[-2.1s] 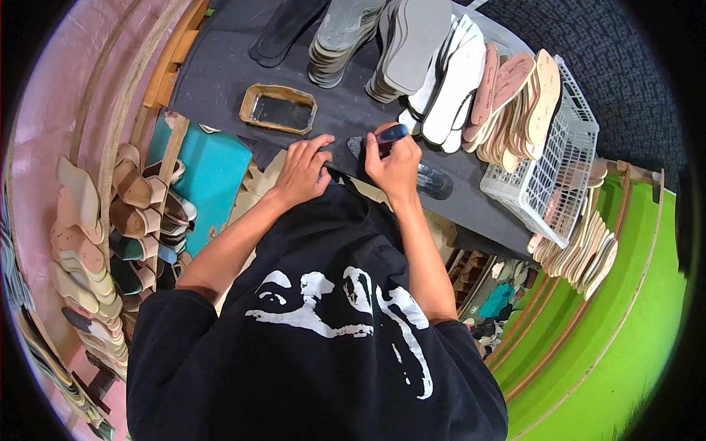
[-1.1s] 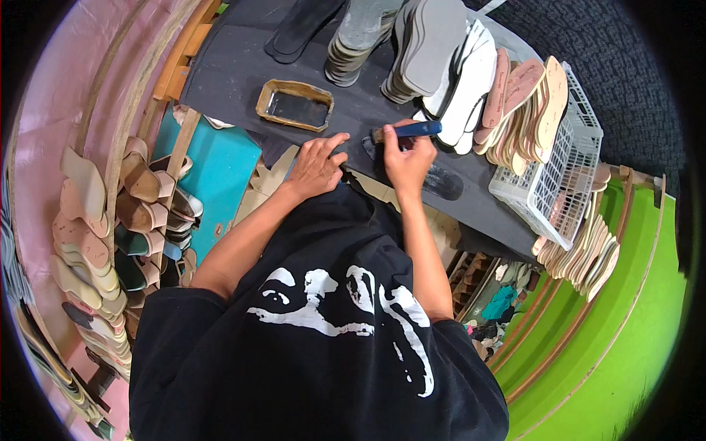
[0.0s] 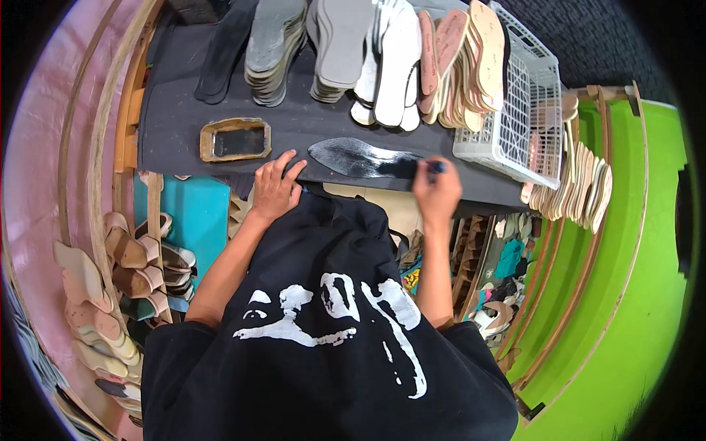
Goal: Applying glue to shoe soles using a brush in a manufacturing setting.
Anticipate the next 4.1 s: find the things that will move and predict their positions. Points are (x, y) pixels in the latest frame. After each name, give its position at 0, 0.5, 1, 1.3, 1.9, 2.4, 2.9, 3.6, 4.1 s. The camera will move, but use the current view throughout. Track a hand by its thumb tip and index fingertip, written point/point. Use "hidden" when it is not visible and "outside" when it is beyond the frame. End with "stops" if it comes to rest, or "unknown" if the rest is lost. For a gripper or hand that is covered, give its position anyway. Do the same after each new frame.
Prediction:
blue-handled glue brush: (426, 168) (407, 157) (254, 134) (260, 136) (269, 134) stops
black shoe sole: (370, 161) (370, 161) (370, 161) (370, 161) (370, 161) (374, 161) (380, 162) (386, 158) (489, 136)
left hand: (293, 184)/(303, 162) (278, 195)/(285, 180) (235, 161)/(214, 122) (240, 163)/(219, 123) (320, 197)/(319, 163) (323, 178)/(304, 147) (312, 169)/(293, 142) (325, 172)/(320, 150) (390, 144)/(382, 108)
right hand: (420, 164)/(425, 161) (398, 150)/(403, 149) (254, 141)/(259, 129) (270, 146)/(273, 126) (386, 169)/(390, 149) (405, 186)/(416, 159) (420, 176)/(424, 150) (444, 169)/(439, 152) (535, 179)/(529, 155)

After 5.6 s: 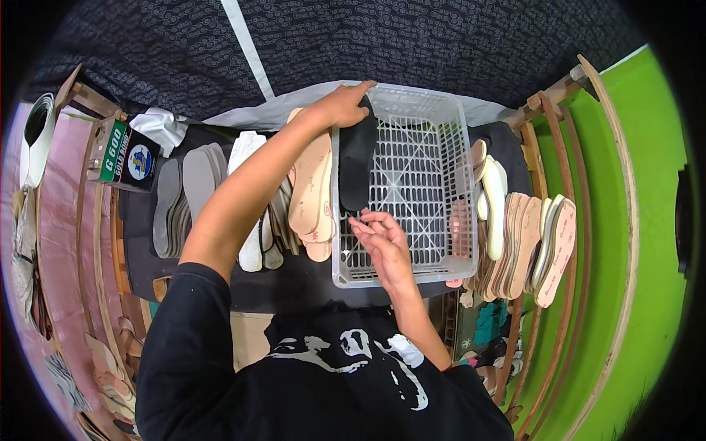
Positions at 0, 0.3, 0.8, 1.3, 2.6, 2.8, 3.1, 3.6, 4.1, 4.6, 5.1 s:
black shoe sole: (155, 217) (155, 217) (155, 217) (155, 217) (163, 209) (167, 208) (166, 208) (167, 207) (166, 207) (161, 216) (152, 242)
left hand: (364, 111)/(372, 83) (311, 160)/(310, 125) (256, 309)/(256, 286) (251, 326)/(252, 311) (162, 234)/(164, 223) (167, 236)/(168, 224) (169, 236)/(169, 223) (167, 232)/(173, 224) (166, 231)/(173, 224) (152, 228)/(163, 221) (140, 228)/(156, 221)
right hand: (363, 234)/(363, 218) (360, 244)/(365, 230) (282, 299)/(275, 271) (264, 312)/(258, 288) (158, 250)/(167, 236) (165, 249)/(172, 234) (160, 249)/(168, 237) (164, 250)/(170, 241) (158, 247)/(165, 238) (158, 247)/(165, 235) (155, 270)/(160, 258)

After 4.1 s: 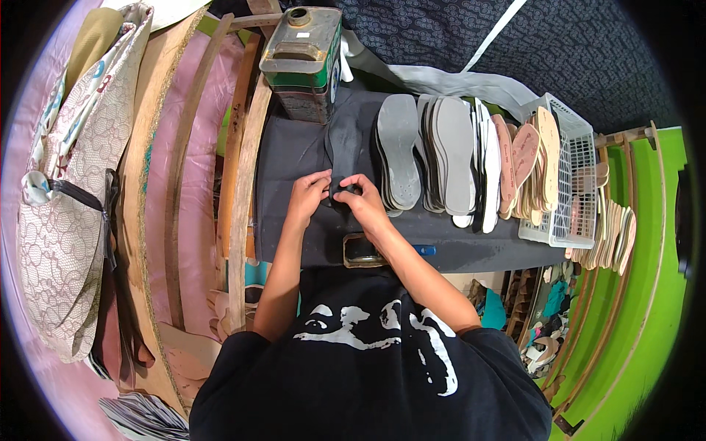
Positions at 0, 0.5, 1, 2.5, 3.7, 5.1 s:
blue-handled glue brush: (418, 250) (418, 250) (418, 250) (418, 250) (468, 261) (466, 243)
black shoe sole: (343, 148) (339, 157) (330, 189) (443, 247) (456, 261) (456, 261)
left hand: (326, 177)/(330, 171) (313, 171)/(324, 165) (295, 169)/(319, 163) (383, 276)/(387, 261) (386, 268)/(393, 228) (397, 276)/(410, 268)
right hand: (336, 195)/(342, 185) (341, 196)/(350, 182) (357, 226)/(356, 210) (477, 242)/(477, 234) (468, 252)/(469, 255) (456, 235)/(457, 239)

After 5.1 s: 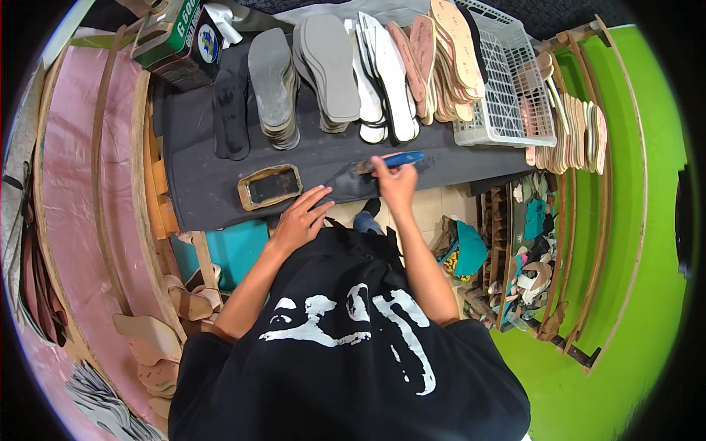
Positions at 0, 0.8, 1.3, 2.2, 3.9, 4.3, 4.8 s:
blue-handled glue brush: (389, 162) (406, 152) (382, 143) (349, 168) (356, 182) (377, 169) (390, 170)
left hand: (323, 217)/(332, 204) (317, 217)/(324, 196) (316, 215)/(316, 198) (308, 214)/(311, 198) (306, 215)/(310, 197) (333, 207)/(325, 184) (332, 205)/(325, 181)
right hand: (376, 157)/(381, 161) (386, 147)/(392, 153) (365, 144)/(370, 148) (334, 173)/(342, 172) (346, 180)/(354, 178) (356, 182)/(363, 179) (370, 178)/(377, 178)

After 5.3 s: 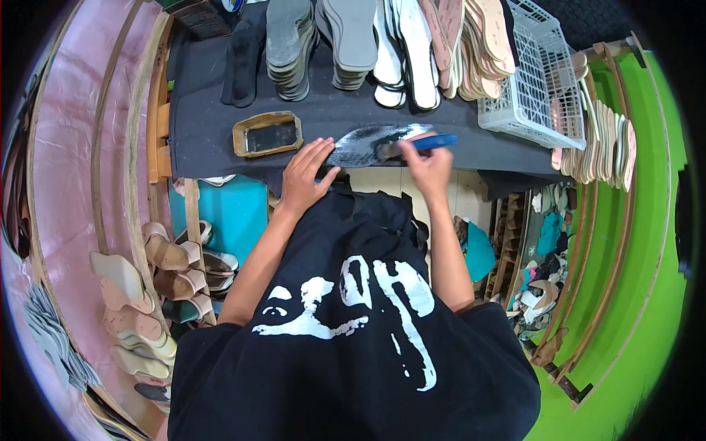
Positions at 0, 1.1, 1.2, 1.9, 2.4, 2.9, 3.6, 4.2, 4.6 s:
blue-handled glue brush: (418, 144) (425, 126) (386, 137) (446, 139) (469, 146) (465, 147) (446, 140) (447, 122) (451, 129)
right hand: (407, 140)/(412, 144) (402, 120)/(406, 125) (372, 134)/(380, 136) (431, 130)/(432, 135) (457, 136)/(460, 139) (449, 138)/(454, 142) (443, 136)/(451, 136) (439, 121)/(447, 119) (441, 124)/(447, 126)

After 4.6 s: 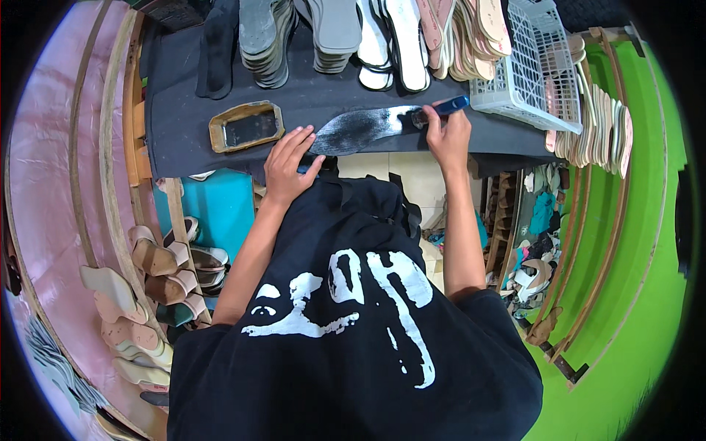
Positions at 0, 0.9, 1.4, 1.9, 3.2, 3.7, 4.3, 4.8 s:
blue-handled glue brush: (439, 110) (329, 129) (409, 115) (413, 105) (370, 145) (397, 132) (377, 128) (418, 120)
right hand: (429, 106)/(435, 107) (333, 132)/(338, 121) (405, 107)/(416, 110) (408, 102)/(420, 104) (378, 142)/(380, 137) (403, 132)/(404, 124) (389, 133)/(388, 121) (409, 121)/(419, 123)

